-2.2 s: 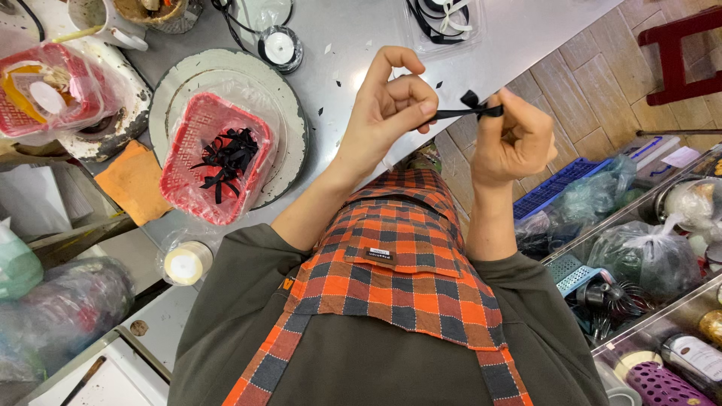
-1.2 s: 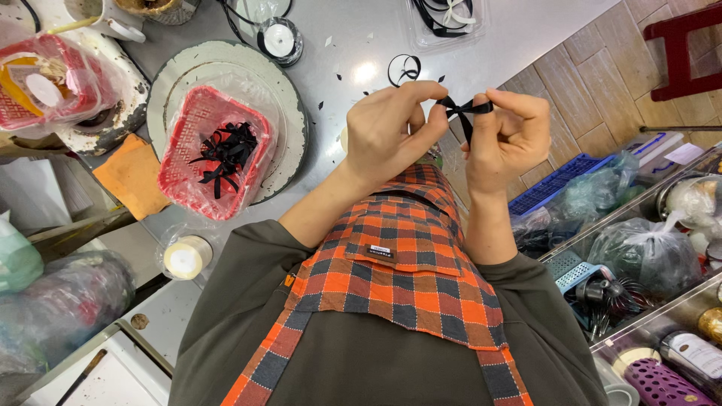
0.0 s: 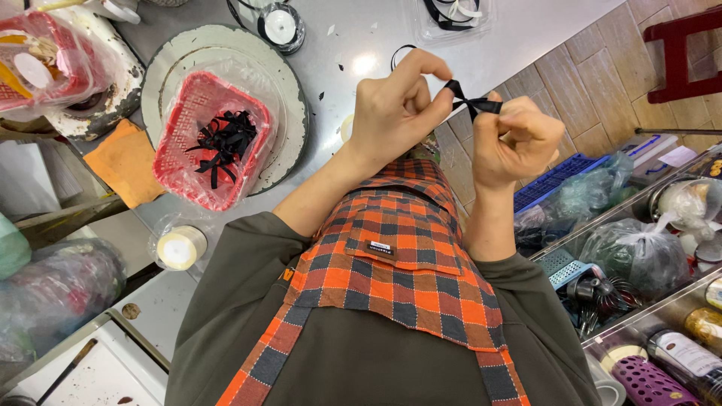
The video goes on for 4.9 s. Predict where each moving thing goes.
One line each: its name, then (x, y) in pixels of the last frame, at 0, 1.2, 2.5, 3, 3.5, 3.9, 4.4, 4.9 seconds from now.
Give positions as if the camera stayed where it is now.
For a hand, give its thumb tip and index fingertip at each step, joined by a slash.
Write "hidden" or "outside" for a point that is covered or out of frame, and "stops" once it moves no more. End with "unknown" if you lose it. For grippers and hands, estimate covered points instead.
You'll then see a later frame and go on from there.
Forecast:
black ribbon bow: (468, 103) (472, 86) (440, 22) (439, 30) (448, 51) (422, 47) hidden hidden
pink-handled scissors: hidden (404, 104) (406, 123) (476, 126) (457, 134) (450, 131) (445, 120) (388, 113)
left hand: (447, 91)/(442, 77) (453, 96)/(446, 66) (429, 83)/(436, 50) (424, 91)/(437, 51) (428, 109)/(447, 62) (415, 108)/(426, 57) (323, 110)/(285, 84) (351, 110)/(313, 86)
right hand: (493, 98)/(513, 116) (471, 88)/(483, 85) (409, 130)/(413, 103) (477, 161)/(468, 117) (460, 169)/(451, 133) (452, 165)/(446, 133) (462, 135)/(452, 117) (402, 117)/(396, 95)

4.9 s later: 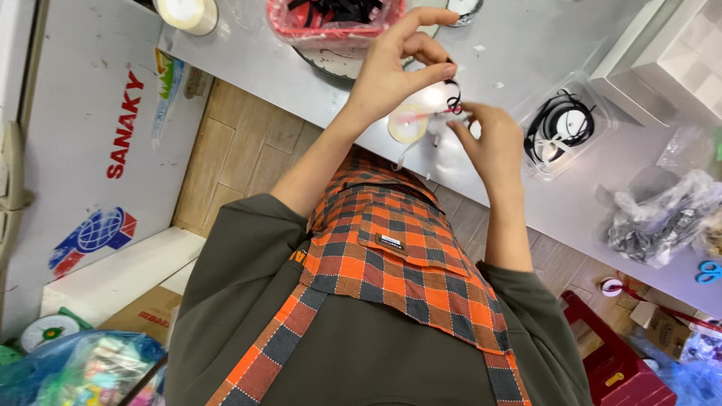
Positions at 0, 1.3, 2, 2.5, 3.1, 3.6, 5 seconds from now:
black ribbon bow: hidden outside (373, 49) (415, 22) (449, 20) (419, 49) (402, 49)
pink-handled scissors: (442, 112) (349, 9) stops
left hand: (451, 71)/(454, 20) outside (328, 9)/(329, 18) outside/(364, 6) (415, 39)/(423, 11) (388, 69)/(405, 39) (378, 55)/(380, 23)
right hand: (450, 124)/(465, 106) (425, 8)/outside (427, 81)/(399, 91) (478, 54)/(462, 55) (468, 32)/(465, 26) (444, 59)/(433, 66) (413, 58)/(409, 55)

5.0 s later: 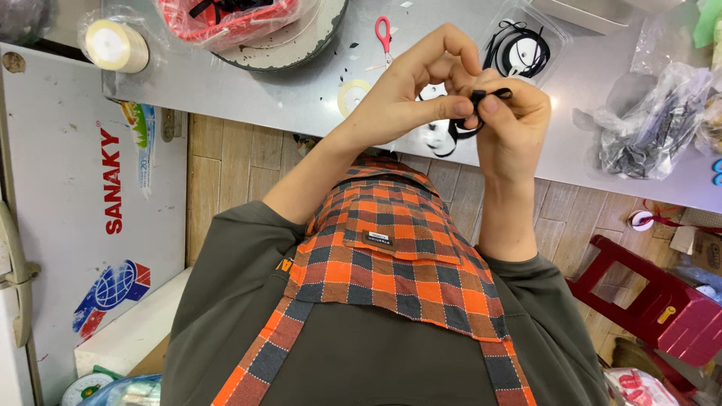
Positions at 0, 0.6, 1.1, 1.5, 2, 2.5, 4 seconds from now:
black ribbon bow: (483, 99) (487, 107) (495, 101) (487, 95) (486, 80) (484, 89) (484, 96)
left hand: (469, 112)/(467, 80) (473, 106)/(457, 72) (482, 110)/(494, 84) (472, 97)/(464, 82) (490, 95)/(469, 39) (483, 102)/(478, 63) (467, 91)/(477, 75)
right hand: (489, 103)/(478, 97) (478, 109)/(493, 95) (498, 98)/(517, 100) (485, 100)/(495, 95) (517, 94)/(524, 92) (490, 95)/(491, 75) (475, 88)/(492, 94)

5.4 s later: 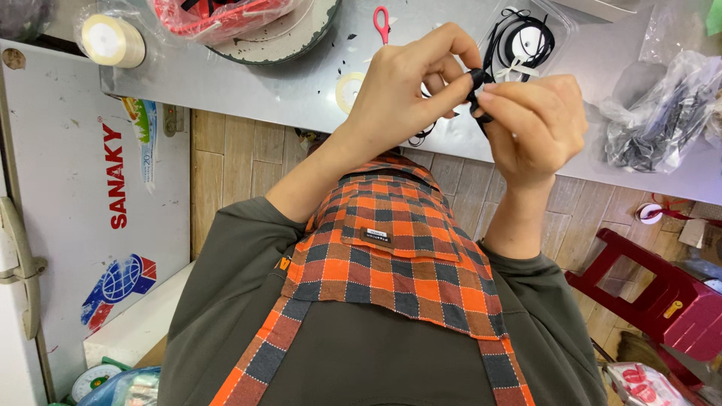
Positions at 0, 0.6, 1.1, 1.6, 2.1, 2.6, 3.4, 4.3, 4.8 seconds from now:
black ribbon bow: (478, 88) (496, 102) (484, 101) (469, 89) (478, 99) (483, 97) (503, 92) (493, 85) (492, 76)
left hand: (468, 76)/(468, 63) (481, 114)/(478, 76) (458, 111)/(456, 101) (450, 78)/(469, 56) (459, 89)/(465, 75) (455, 76)/(450, 76) (469, 93)/(472, 57) (470, 67)/(459, 67) (474, 68)/(465, 34)
right hand: (476, 103)/(486, 99) (522, 86)/(525, 80) (520, 88)/(518, 82) (476, 82)/(486, 71) (493, 91)/(530, 101) (507, 86)/(520, 133) (536, 76)/(578, 83) (517, 83)/(546, 109) (515, 95)/(547, 77)

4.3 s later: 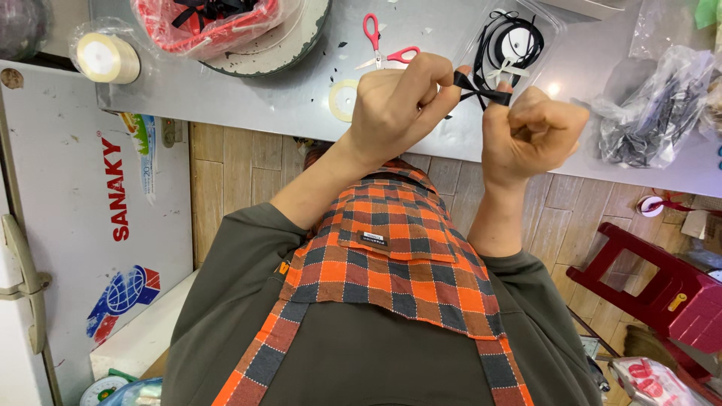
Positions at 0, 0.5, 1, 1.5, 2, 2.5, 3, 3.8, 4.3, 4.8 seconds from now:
black ribbon bow: (478, 90) (477, 82) (474, 83) (477, 86) (456, 64) (429, 19) (486, 26) (482, 30) (477, 18) (503, 54)
pink-handled scissors: (380, 55) (380, 55) (380, 55) (380, 55) (380, 55) (380, 55) (380, 55) (465, 63) (493, 66) (496, 136)
left hand: (455, 74)/(444, 75) (459, 75)/(449, 43) (456, 93)/(449, 53) (469, 114)/(466, 49) (437, 101)/(425, 63) (417, 70)/(429, 34) (453, 82)/(483, 35) (452, 80)/(484, 29) (447, 67)/(471, 36) (457, 104)/(496, 70)
right hand: (502, 88)/(532, 113) (499, 100)/(529, 82) (472, 91)/(481, 83) (487, 75)/(495, 80) (469, 63)/(463, 61) (417, 76)/(426, 73) (412, 73)/(416, 67) (426, 81)/(427, 83) (467, 82)/(482, 68) (446, 174)/(449, 140)

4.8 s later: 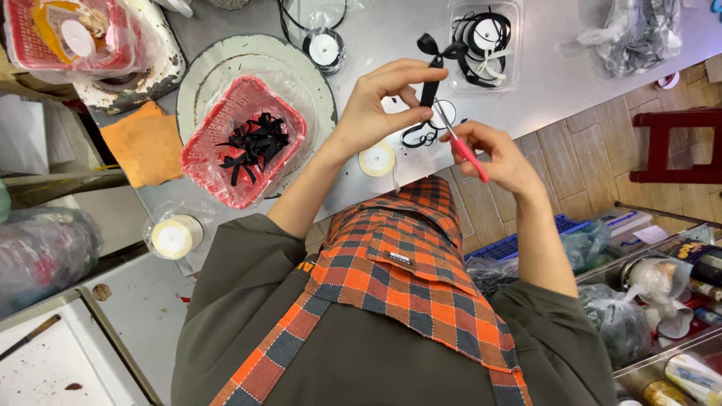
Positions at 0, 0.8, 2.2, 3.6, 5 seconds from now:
pink-handled scissors: (457, 140) (448, 143) (407, 100) (434, 88) (484, 129)
white spool of black ribbon with loose end: (442, 114) (442, 114) (396, 107) (443, 96) (456, 90)
left hand: (428, 113)/(440, 71) (425, 122)/(440, 77) (221, 137)/(217, 128) (407, 108)/(405, 106) (445, 88)/(438, 92)
right hand: (458, 171)/(445, 140) (443, 170)/(442, 145) (413, 76)/(418, 70) (447, 103)/(456, 95) (467, 98)/(458, 104)

